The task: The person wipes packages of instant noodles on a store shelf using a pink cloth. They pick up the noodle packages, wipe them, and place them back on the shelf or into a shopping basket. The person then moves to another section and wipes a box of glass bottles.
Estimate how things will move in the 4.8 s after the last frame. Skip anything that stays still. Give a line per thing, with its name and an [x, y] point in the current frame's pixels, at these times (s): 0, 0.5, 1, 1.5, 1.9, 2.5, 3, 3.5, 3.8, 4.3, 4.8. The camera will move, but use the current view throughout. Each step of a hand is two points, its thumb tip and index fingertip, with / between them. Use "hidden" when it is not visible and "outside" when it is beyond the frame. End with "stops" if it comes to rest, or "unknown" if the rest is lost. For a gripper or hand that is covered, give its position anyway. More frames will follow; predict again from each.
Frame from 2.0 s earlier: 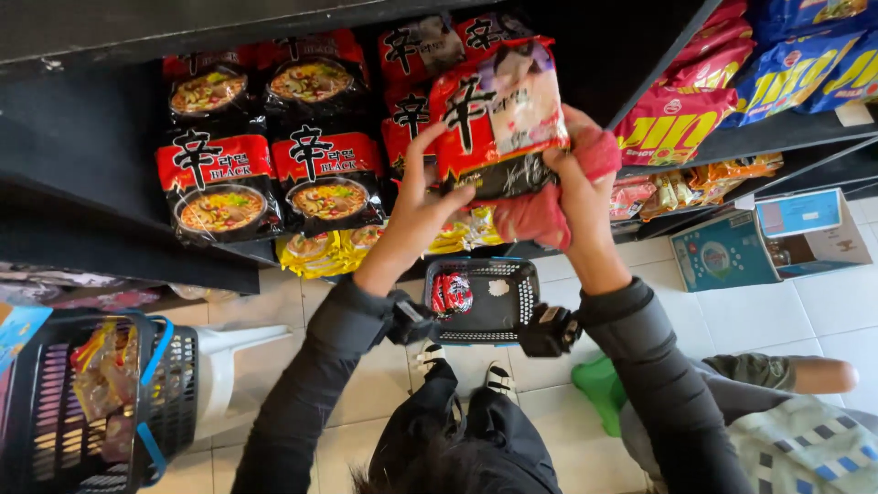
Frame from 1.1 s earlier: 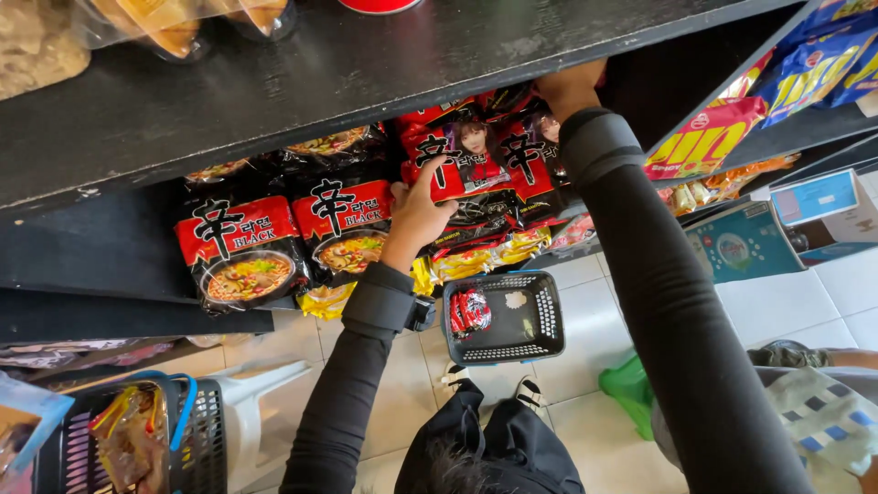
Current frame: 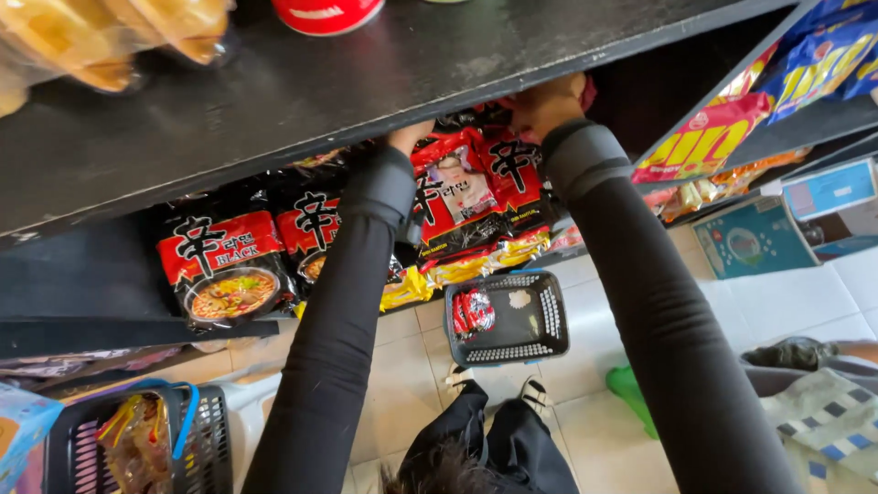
pink cloth: [586, 93] [561, 101] [537, 109] [513, 117] [605, 213] [616, 331] [569, 339] [574, 334] [563, 337] [567, 343] [593, 358]
red Shin Ramyun noodle packet: [446, 123] hidden hidden hidden [405, 109] stops
red Shin Ramyun noodle packet: [476, 310] [476, 310] [476, 310] [476, 310] [476, 310] [476, 310] [479, 312] [484, 324] [508, 316] [562, 327] [587, 329]
left hand: [432, 93]/[425, 78] [441, 145]/[435, 117] [463, 111]/[456, 68] [462, 123]/[461, 80] [523, 147]/[513, 115] [492, 333]/[491, 332] [478, 330]/[462, 320] [473, 326]/[462, 323] [499, 324]/[491, 318] [547, 357]/[537, 332] [575, 361]/[567, 332]
right hand: [522, 122]/[517, 103] [522, 130]/[511, 115] [512, 135]/[500, 108] [505, 134]/[515, 107] [563, 217]/[584, 143] [602, 323]/[617, 305] [562, 331]/[575, 322] [564, 330]/[580, 319] [563, 336]/[577, 329] [557, 353]/[564, 334] [579, 373]/[585, 353]

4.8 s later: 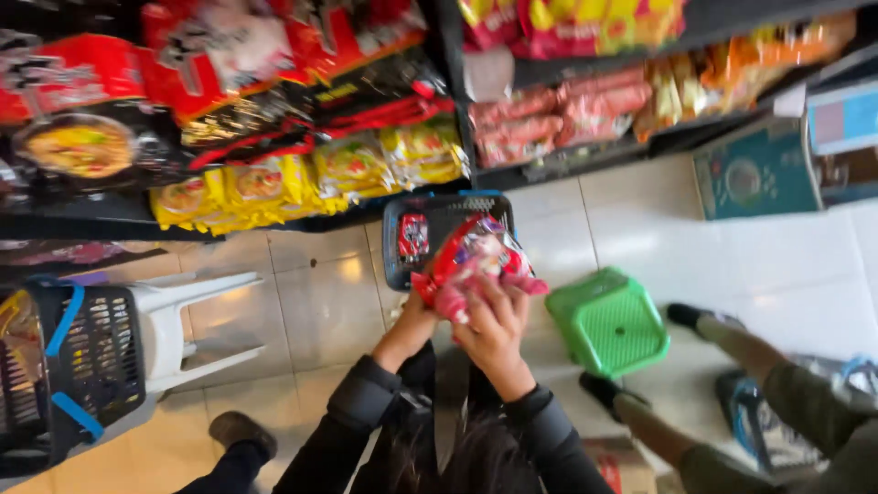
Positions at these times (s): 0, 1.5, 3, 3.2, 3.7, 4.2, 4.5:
pink cloth: [473, 292] [504, 348] [513, 272] [532, 253] outside outside outside
red Shin Ramyun noodle packet: [477, 254] [407, 287] [403, 261] [211, 189] outside outside outside
left hand: [460, 294]/[460, 256] [394, 266]/[389, 239] [391, 294]/[362, 226] [342, 221]/[302, 156] [371, 10]/outside [310, 33]/outside outside
right hand: [454, 310]/[461, 285] [527, 308]/[500, 285] [506, 277]/[510, 245] [532, 260]/[545, 220] [337, 10]/outside [352, 2]/outside [354, 8]/outside

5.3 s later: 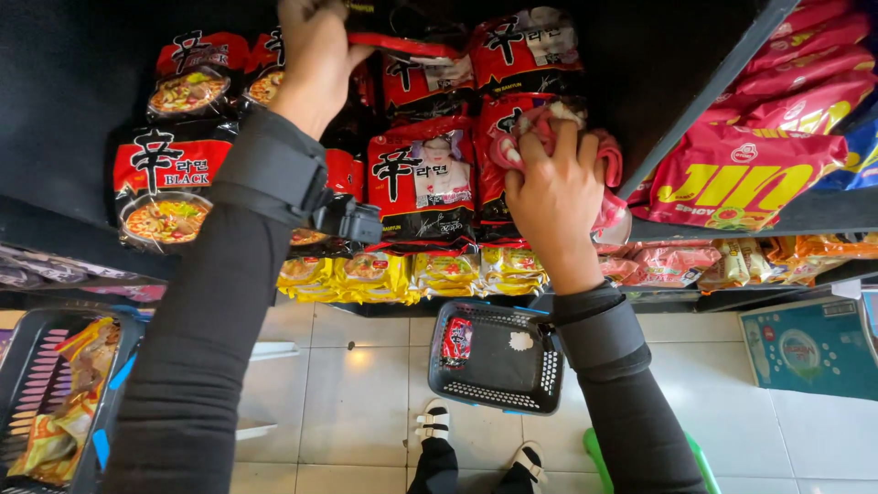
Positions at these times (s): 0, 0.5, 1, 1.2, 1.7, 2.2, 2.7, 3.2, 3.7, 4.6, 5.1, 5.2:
pink cloth: [562, 148] [571, 146] [694, 228] [719, 236] [675, 213] [570, 139] [556, 135] [556, 131] [555, 127] [565, 120] [569, 121] [575, 114]
red Shin Ramyun noodle packet: [405, 30] [441, 75] [439, 99] [462, 116] [546, 145] [504, 163] [504, 163] [504, 163] [504, 163] [504, 163] [504, 163] [519, 148]
red Shin Ramyun noodle packet: [525, 49] [525, 49] [525, 49] [525, 49] [525, 49] [525, 49] [525, 49] [527, 34] [451, 26] [435, 62] [415, 41] [415, 41]
left hand: [344, 13]/outside [351, 62]/[356, 64] [366, 134]/[360, 130] [397, 143]/[396, 147] [500, 190]/[499, 146] [493, 149]/[492, 119] [510, 64]/[503, 69] [514, 58]/[523, 67] [448, 20]/[457, 11] [439, 110]/[443, 47] [523, 126]/[505, 87] [544, 141]/[515, 100]
right hand: [517, 170]/[527, 147] [526, 168]/[531, 125] [661, 238]/[696, 206] [689, 251]/[711, 235] [638, 232]/[659, 202] [523, 159]/[538, 117] [515, 149]/[530, 113] [517, 146]/[539, 111] [529, 147]/[550, 103] [540, 141]/[558, 105] [541, 137]/[555, 101] [545, 133]/[562, 96]

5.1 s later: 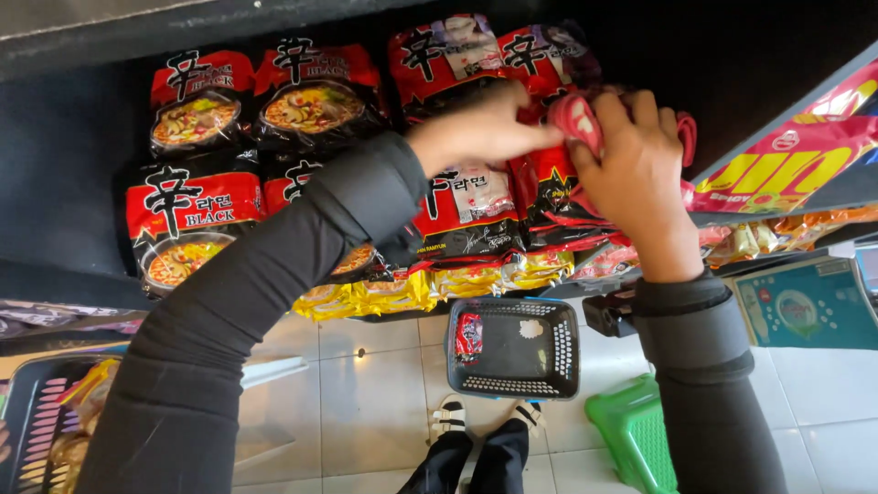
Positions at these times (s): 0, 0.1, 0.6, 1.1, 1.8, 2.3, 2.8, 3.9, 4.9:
pink cloth: [610, 126] [617, 119] [677, 154] [608, 202] [597, 193] [633, 314] [656, 391] [557, 381] [582, 458]
red Shin Ramyun noodle packet: [551, 178] [565, 161] [587, 29] [534, 42] [531, 70] stops
red Shin Ramyun noodle packet: [469, 335] [469, 335] [469, 335] [469, 335] [469, 335] [469, 335] [469, 335] [479, 350] [600, 423]
left hand: [551, 131]/[524, 90] [577, 146]/[536, 102] [545, 11]/[543, 1] [517, 88]/[525, 46] [479, 132]/[499, 88] [443, 263]/[445, 248] [454, 359]/[453, 357] [464, 350]/[460, 338] [556, 473]/[563, 457]
right hand: [578, 144]/[595, 106] [584, 139]/[602, 100] [650, 179]/[683, 135] [562, 233]/[577, 175] [549, 212]/[557, 167] unknown

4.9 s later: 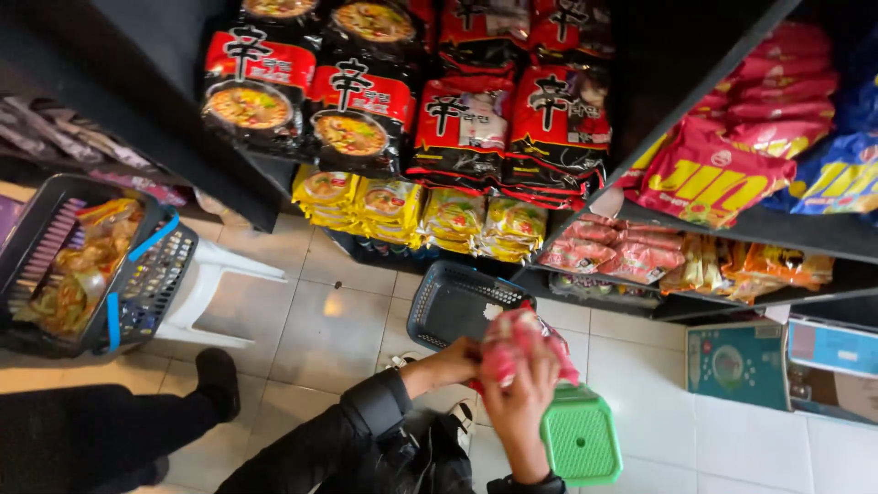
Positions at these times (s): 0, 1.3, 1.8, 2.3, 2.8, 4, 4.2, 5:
pink cloth: [514, 350] [541, 384] [561, 404] [569, 360] [609, 411] [657, 437] outside outside
red Shin Ramyun noodle packet: [538, 340] [475, 314] [507, 313] [523, 165] [546, 94] [541, 135] stops
left hand: [489, 378]/[499, 370] [448, 324]/[453, 301] [447, 289]/[465, 300] [495, 192]/[495, 169] [562, 120]/[537, 50] [571, 148]/[578, 86] [552, 193]/[553, 138] [342, 306]/[337, 298]
right hand: [498, 358]/[521, 332] [521, 373]/[536, 315] [550, 372]/[553, 323] [547, 352]/[571, 328] [589, 396]/[615, 381] [636, 421]/[660, 414] [690, 483]/[721, 487] outside

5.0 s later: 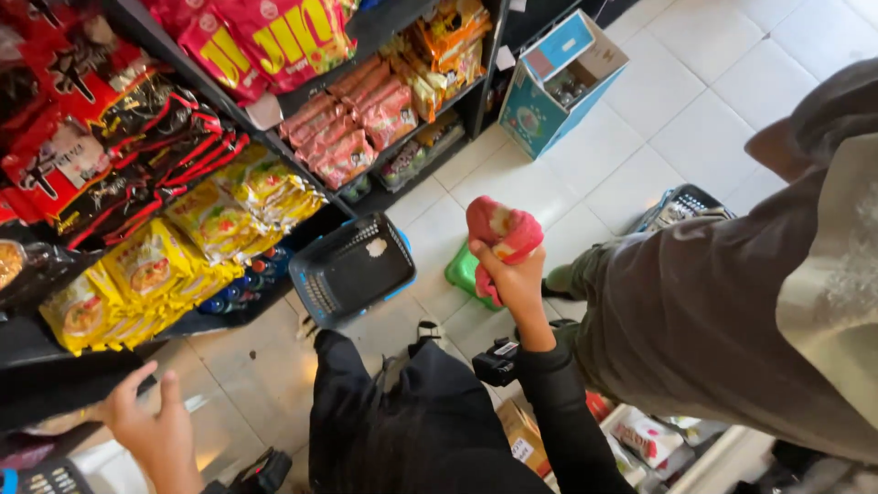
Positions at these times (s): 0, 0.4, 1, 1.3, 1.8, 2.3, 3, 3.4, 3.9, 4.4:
pink cloth: [502, 240] [551, 264] [574, 238] [576, 197] [574, 150] [550, 131] [599, 206] [641, 211] [686, 134] [710, 142]
left hand: [170, 381]/[155, 380] [211, 338]/[196, 331] [292, 237]/[287, 224] [343, 170]/[342, 158] [363, 126]/[365, 112] [364, 129]/[367, 117] [397, 136]/[402, 125] [450, 106]/[455, 96] [488, 56]/[487, 49] [504, 52]/[503, 44]
right hand: [476, 243]/[493, 232] [523, 266]/[543, 251] [545, 233]/[572, 221] [552, 191]/[583, 180] [548, 141]/[581, 135] [527, 121]/[554, 117] [578, 189]/[607, 191] [625, 191]/[654, 200] [665, 124]/[689, 128] [689, 131]/[717, 132]

